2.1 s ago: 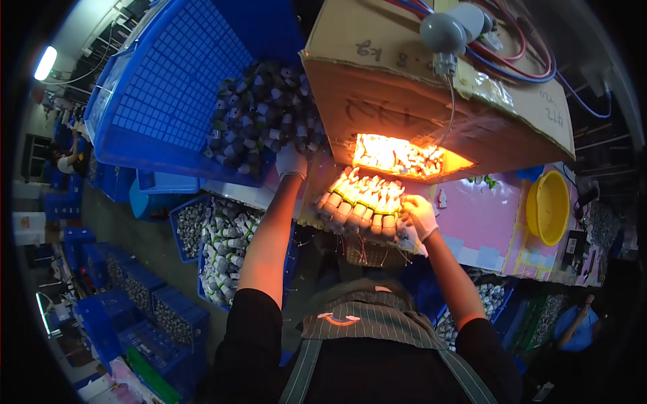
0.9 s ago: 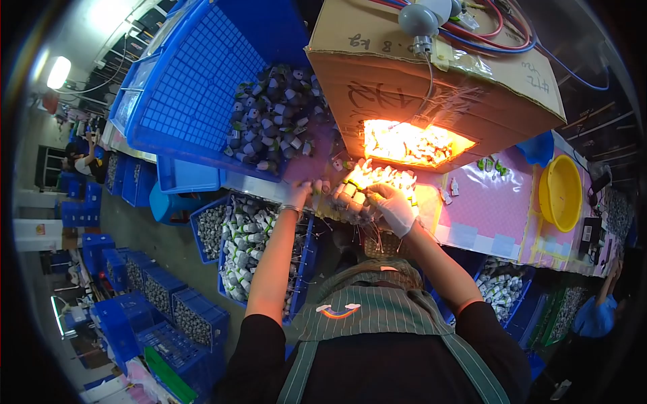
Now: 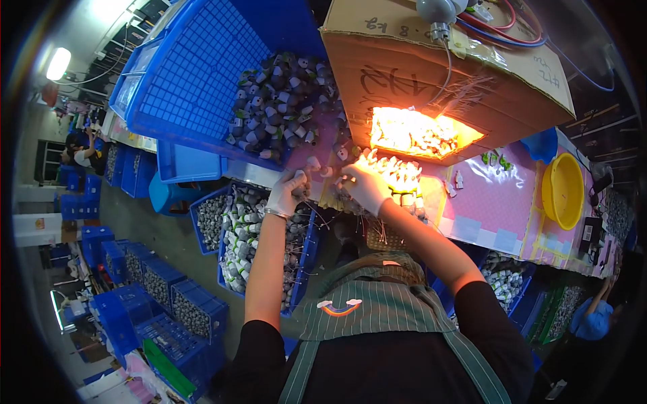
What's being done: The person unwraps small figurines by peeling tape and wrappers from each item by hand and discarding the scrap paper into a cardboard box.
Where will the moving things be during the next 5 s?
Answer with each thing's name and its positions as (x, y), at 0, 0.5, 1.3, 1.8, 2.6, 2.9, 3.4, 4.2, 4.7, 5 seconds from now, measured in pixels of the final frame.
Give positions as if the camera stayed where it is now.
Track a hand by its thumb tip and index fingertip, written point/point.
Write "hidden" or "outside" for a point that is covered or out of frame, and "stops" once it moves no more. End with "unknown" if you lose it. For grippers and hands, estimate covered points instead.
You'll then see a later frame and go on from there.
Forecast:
gray figurine body with wire: (300, 185) (276, 179) (282, 175) (291, 182) (362, 200) (365, 201) (365, 201) (372, 201) (389, 205) (396, 208)
left hand: (303, 174)/(308, 172) (271, 173)/(274, 165) (285, 169)/(285, 162) (290, 169)/(292, 163) (356, 206)/(350, 182) (369, 212)/(362, 196) (369, 210)/(365, 193) (379, 209)/(371, 197) (395, 214)/(394, 203) (400, 217)/(399, 203)
right hand: (348, 182)/(344, 175) (295, 180)/(291, 167) (321, 164)/(324, 155) (325, 160)/(324, 144) (373, 191)/(366, 188) (380, 193)/(374, 191) (381, 197)/(372, 203) (383, 194)/(379, 185) (398, 202)/(394, 198) (404, 204)/(401, 202)

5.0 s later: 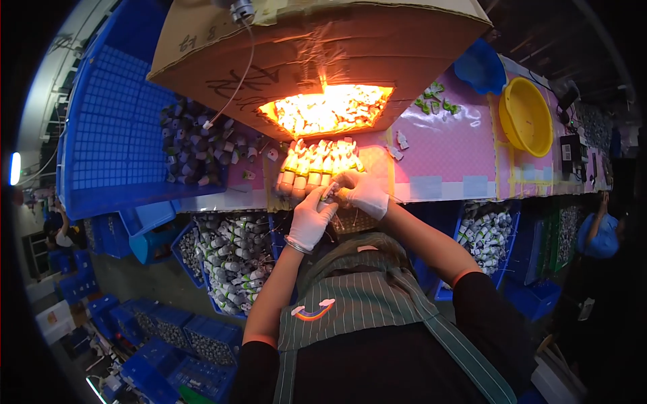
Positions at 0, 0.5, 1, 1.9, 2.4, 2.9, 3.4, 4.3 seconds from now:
gray figurine body with wire: (329, 195) (327, 193) (324, 189) (334, 179) (337, 176) (324, 175) (307, 194) (313, 197)
small gray-white figurine part: (394, 153) (386, 153) (341, 171) (339, 156) (342, 153) (326, 148) (313, 182) hidden
small green and white piece: hidden hidden hidden hidden (437, 109) (341, 175) (318, 188) hidden
left hand: (334, 203)/(330, 189) (334, 195)/(335, 193) (332, 199)/(327, 186) (341, 191)/(337, 184) (344, 190)/(341, 184) (332, 185)/(326, 174) (320, 198)/(305, 180) (312, 210)/(308, 202)
right hand: (334, 189)/(333, 187) (384, 155)/(389, 153) (338, 179)/(336, 169) (408, 126)/(408, 123) (429, 124)/(433, 121) (338, 182)/(340, 173) (314, 190)/(313, 176) (323, 197)/(327, 208)

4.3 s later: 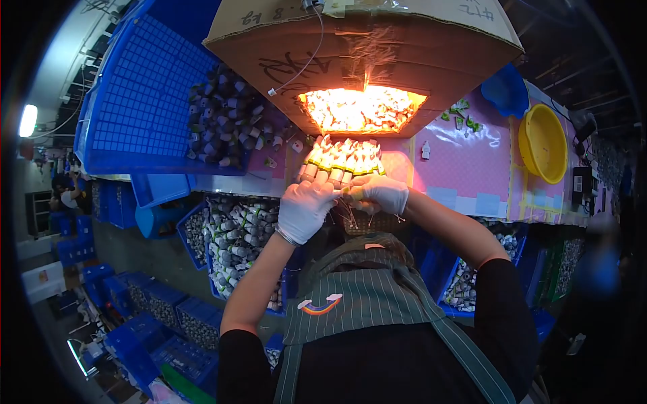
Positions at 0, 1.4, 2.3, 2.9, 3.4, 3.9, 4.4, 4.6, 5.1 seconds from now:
gray figurine body with wire: hidden (293, 142) (318, 176) (321, 183) (325, 189) (325, 186) (331, 184) (333, 183) (358, 189)
left hand: (334, 203)/(332, 194) (293, 142)/(291, 140) (319, 189)/(314, 188) (323, 188)/(316, 178) (332, 204)/(329, 191) (332, 196)/(327, 178) (343, 196)/(336, 186) (344, 191)/(338, 183) (366, 200)/(360, 189)
right hand: (347, 191)/(349, 202) (365, 158)/(365, 156) (329, 166)/(327, 165) (334, 174)/(330, 174) (332, 181)/(330, 182) (340, 182)/(332, 191) (344, 182)/(344, 176) (345, 174)/(343, 168) (382, 176)/(377, 168)

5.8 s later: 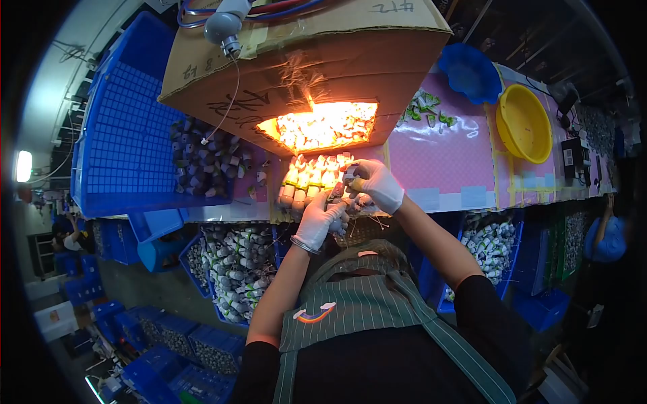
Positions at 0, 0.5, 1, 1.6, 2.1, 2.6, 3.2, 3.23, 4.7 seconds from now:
gray figurine body with wire: (336, 195) (345, 186) (345, 183) (332, 186) (324, 195) (318, 196) (324, 207) (324, 208) hidden
small gray-white figurine part: (351, 176) (360, 165) (356, 161) (337, 161) (329, 168) (324, 170) (327, 197) (326, 199) hidden
small green and white piece: hidden hidden (418, 122) (363, 173) (336, 193) (328, 193) hidden hidden hidden
left hand: (343, 203)/(342, 197) (355, 197)/(351, 188) (352, 194)/(349, 190) (342, 202)/(334, 189) (336, 208)/(325, 190) (331, 208)/(319, 192) (324, 220)/(318, 212) (323, 220)/(316, 214) (254, 160)/(250, 159)
right hand: (350, 178)/(347, 172) (352, 174)/(353, 165) (414, 125)/(418, 121) (367, 177)/(364, 169) (334, 197)/(333, 190) (328, 192)/(326, 188) (324, 201)/(328, 207) (326, 197)/(329, 210) (374, 170)/(376, 162)

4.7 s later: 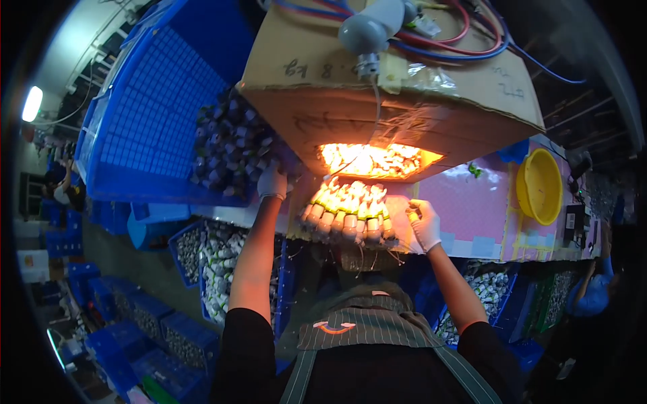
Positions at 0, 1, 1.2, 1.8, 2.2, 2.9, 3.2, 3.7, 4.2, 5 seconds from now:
gray figurine body with wire: (275, 168) (266, 198) (280, 209) (271, 234) (285, 227) (296, 239) (319, 240) (322, 242) (290, 245) (284, 245)
handful of small figurine parts: hidden hidden hidden hidden hidden hidden (389, 190) (429, 196) stops
left hand: (284, 169)/(280, 167) (280, 207)/(274, 193) (277, 221)/(276, 203) (262, 232)/(264, 228) (279, 227)/(277, 223) (286, 238)/(286, 232) (313, 235)/(314, 231) (319, 236)/(319, 229) (287, 244)/(289, 233) (282, 245)/(285, 235)
right hand: (409, 209)/(412, 202) (362, 159)/(368, 153) (359, 163)/(364, 158) (375, 133)/(380, 130) (376, 144)/(381, 141) (371, 141)/(373, 139) (396, 204)/(398, 204) (417, 198)/(420, 187) (365, 129)/(370, 126) (363, 142)/(369, 142)

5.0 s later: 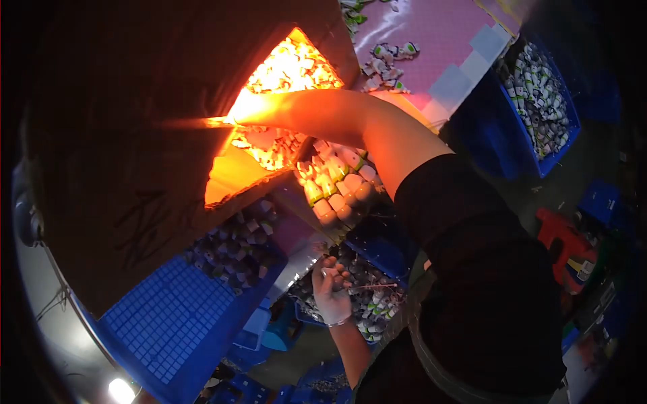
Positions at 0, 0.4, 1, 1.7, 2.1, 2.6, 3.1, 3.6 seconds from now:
gray figurine body with wire: (332, 270) (329, 268) (327, 272) (345, 264) (347, 268) (359, 198) (349, 154) (346, 139)
left hand: (327, 275)/(324, 260) (327, 273)/(324, 258) (328, 278)/(322, 260) (343, 276)/(345, 255) (349, 283)/(346, 257) (359, 205)/(347, 188) (363, 154)/(333, 151) (364, 142)/(337, 137)
right hand: (276, 112)/(281, 103) (267, 80)/(276, 75) (277, 78)/(288, 74) (339, 223)/(347, 233) (339, 234)/(336, 227) (352, 152)/(347, 152) (345, 128)/(330, 126) (362, 129)/(367, 140)

